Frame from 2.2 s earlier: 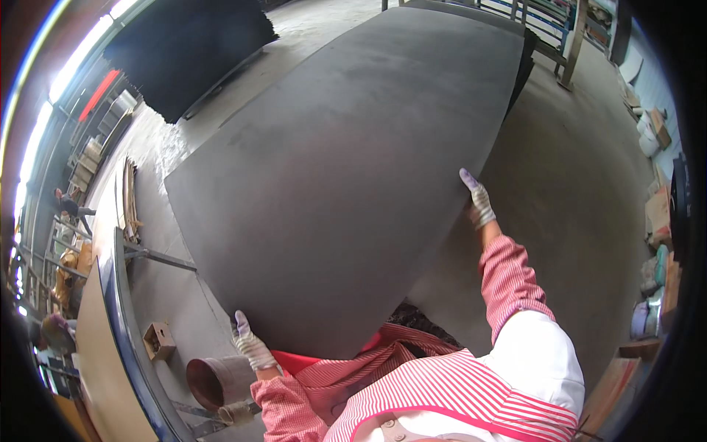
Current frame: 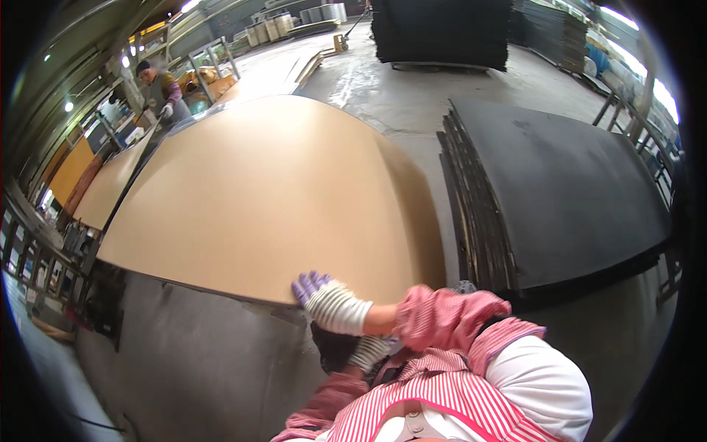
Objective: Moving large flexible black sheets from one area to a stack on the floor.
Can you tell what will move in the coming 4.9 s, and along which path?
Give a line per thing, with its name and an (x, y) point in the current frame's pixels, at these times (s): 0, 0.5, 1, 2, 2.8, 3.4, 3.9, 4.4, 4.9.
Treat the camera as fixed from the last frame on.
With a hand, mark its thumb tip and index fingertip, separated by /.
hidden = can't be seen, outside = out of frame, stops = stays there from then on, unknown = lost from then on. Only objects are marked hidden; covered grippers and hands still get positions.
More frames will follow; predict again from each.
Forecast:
large flexible black and tan sheet: (265, 199) (552, 112) (568, 200) (593, 217) (566, 193) (555, 185) (555, 185) (555, 185) hidden
large flexible black and tan sheet: (113, 182) (113, 182) (113, 182) (113, 182) (113, 182) (262, 207) (310, 187) (475, 126) (594, 208)
left hand: (382, 317)/(389, 313) (223, 38)/(242, 11) (505, 175)/(491, 143) (454, 227)/(453, 234) (370, 262)/(373, 266) (254, 264)/(257, 263) (372, 307)/(383, 306) (194, 98)/(216, 63) (555, 167)/(547, 143)
right hand: (313, 297)/(304, 277) (598, 246)/(604, 237) (573, 303)/(566, 311) (604, 274)/(595, 273) (569, 273)/(560, 291) (488, 270)/(485, 280) (311, 301)/(301, 276) (567, 257)/(576, 238) (575, 316)/(567, 317)

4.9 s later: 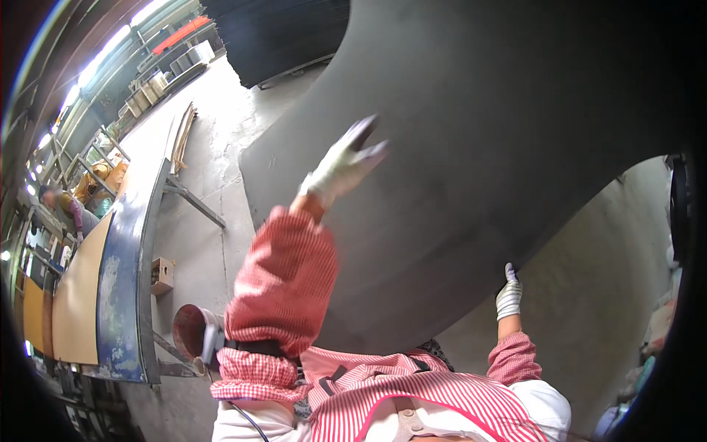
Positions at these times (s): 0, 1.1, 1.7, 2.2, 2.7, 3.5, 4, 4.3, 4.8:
large flexible black and tan sheet: (464, 155) (449, 163) (444, 154) (396, 150) (396, 150) (396, 150) hidden hidden hidden
large flexible black and tan sheet: (77, 298) (77, 298) (77, 298) (77, 298) (147, 289) (137, 259) (445, 152) (420, 182) (422, 202)
left hand: (371, 149)/(359, 124) (332, 242)/(328, 241) (383, 212)/(393, 192) unknown
right hand: (509, 261)/(503, 262) (513, 208)/(507, 214) (487, 218)/(488, 233) (432, 213)/(439, 225) (304, 342)/(296, 317) (319, 224)/(312, 201) (537, 233)/(536, 239) (532, 253)/(522, 266) (518, 245)/(512, 243)

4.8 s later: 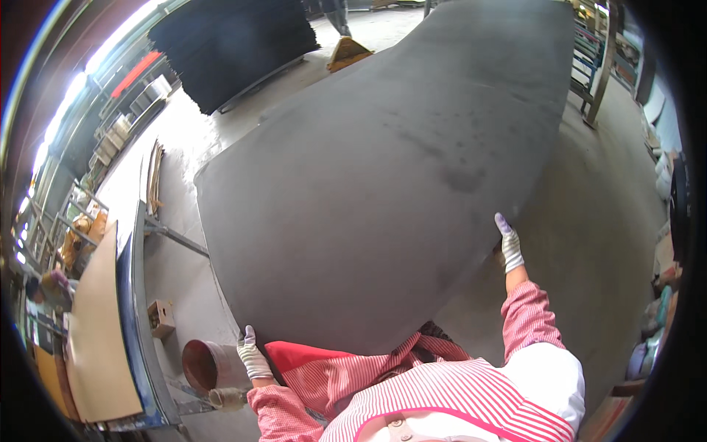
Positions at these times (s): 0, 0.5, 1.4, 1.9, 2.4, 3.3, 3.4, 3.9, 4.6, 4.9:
large flexible black and tan sheet: (381, 193) (411, 133) (364, 146) (364, 146) (364, 146) hidden hidden hidden hidden hidden
large flexible black and tan sheet: (97, 337) (97, 337) (150, 332) (144, 344) (135, 321) (427, 147) (418, 168) (395, 184) (407, 136) (407, 129)
left hand: (250, 325)/(253, 322) (318, 216)/(313, 218) (170, 403)/(177, 388) (272, 366)/(272, 363) (186, 370)/(185, 357) (330, 227)/(304, 202) (295, 271)/(267, 265) (284, 323)/(283, 318) (371, 224)/(357, 225) (309, 311)/(308, 303)
right hand: (499, 216)/(494, 215) (474, 183)/(474, 189) (378, 243)/(385, 246) (254, 399)/(229, 376) (245, 318)/(228, 305) (509, 250)/(501, 248) (509, 261)/(507, 262) (518, 215)/(508, 213) (478, 182)/(484, 196) (481, 176)/(492, 196)

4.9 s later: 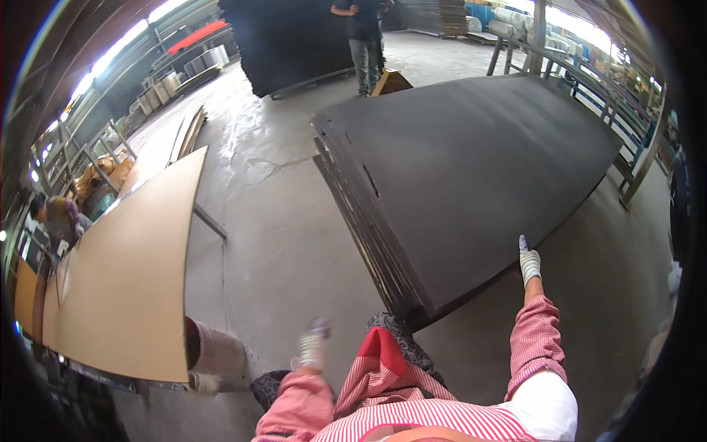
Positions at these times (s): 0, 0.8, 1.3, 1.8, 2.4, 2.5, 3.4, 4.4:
large flexible black and tan sheet: (464, 171) (449, 197) (449, 197) (449, 197) hidden hidden hidden hidden
large flexible black and tan sheet: (127, 276) (143, 313) (128, 312) (378, 119) (481, 212) (474, 222) (487, 184) (477, 177)
large flexible black and tan sheet: hidden hidden (65, 319) (65, 319) (65, 319) (65, 319) (65, 319) (176, 271)
left hand: (317, 327)/(317, 318) (233, 372)/(243, 366) (211, 360)/(222, 350) unknown
right hand: (521, 237)/(524, 258) (239, 387)/(227, 359) (248, 348)/(234, 328) (511, 290)/(518, 274) (511, 321)/(504, 319) (505, 326)/(497, 324) (550, 234)/(541, 238) (521, 229)/(525, 242)

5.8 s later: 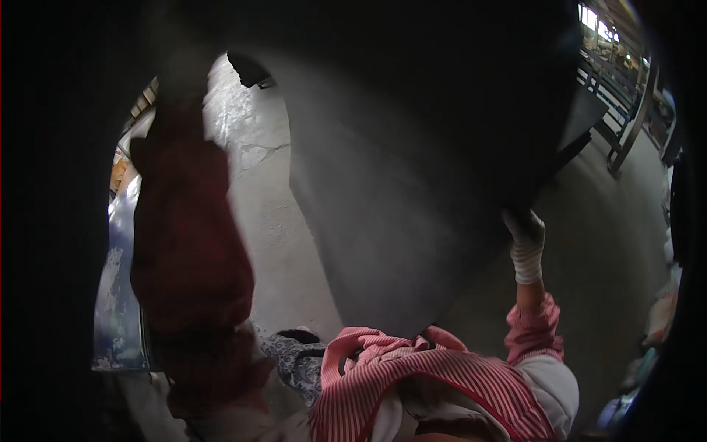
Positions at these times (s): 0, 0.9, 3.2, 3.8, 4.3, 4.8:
large flexible black and tan sheet: (398, 122) (410, 178) (442, 117) (442, 117) hidden hidden
large flexible black and tan sheet: hidden (86, 284) (176, 256) (188, 214) (474, 127) (428, 156)
left hand: (163, 5)/outside (279, 289)/(281, 286) (266, 325)/(271, 318) (110, 260)/(91, 257) (489, 116)/(489, 75) (266, 296)/(258, 307)
right hand: (502, 216)/(504, 204) (510, 248)/(501, 246) (244, 348)/(222, 316) (374, 225)/(365, 199) (520, 254)/(515, 250) (495, 269)/(482, 264)

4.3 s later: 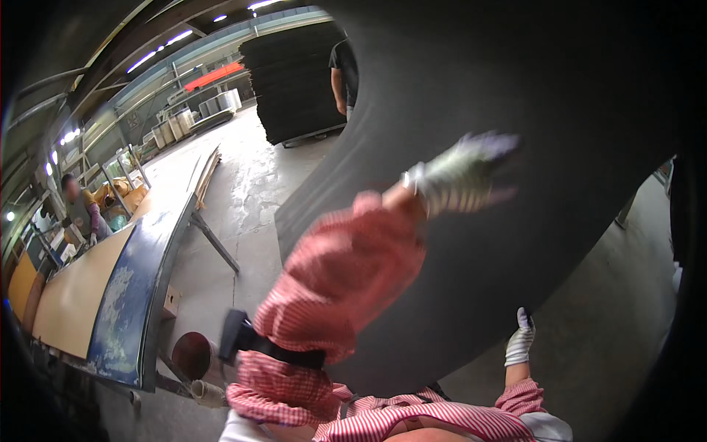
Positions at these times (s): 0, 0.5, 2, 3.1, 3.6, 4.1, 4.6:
large flexible black and tan sheet: (486, 199) (446, 225) (458, 189) (404, 198) (404, 198) hidden hidden
large flexible black and tan sheet: (77, 293) (77, 293) (77, 293) (125, 316) (238, 166) (417, 221) (447, 229)
left hand: (498, 189)/(500, 153) (279, 345)/(268, 354) (287, 360)/(294, 355) (297, 376)/(296, 370) (105, 198)/(118, 160) (402, 236)/(384, 200) (273, 332)/(275, 333)
right hand: (526, 312)/(522, 309) (503, 326)/(491, 324) (539, 227)/(547, 228) (247, 356)/(233, 339) (491, 263)/(487, 245) (535, 310)/(531, 297) (524, 298)/(516, 295)

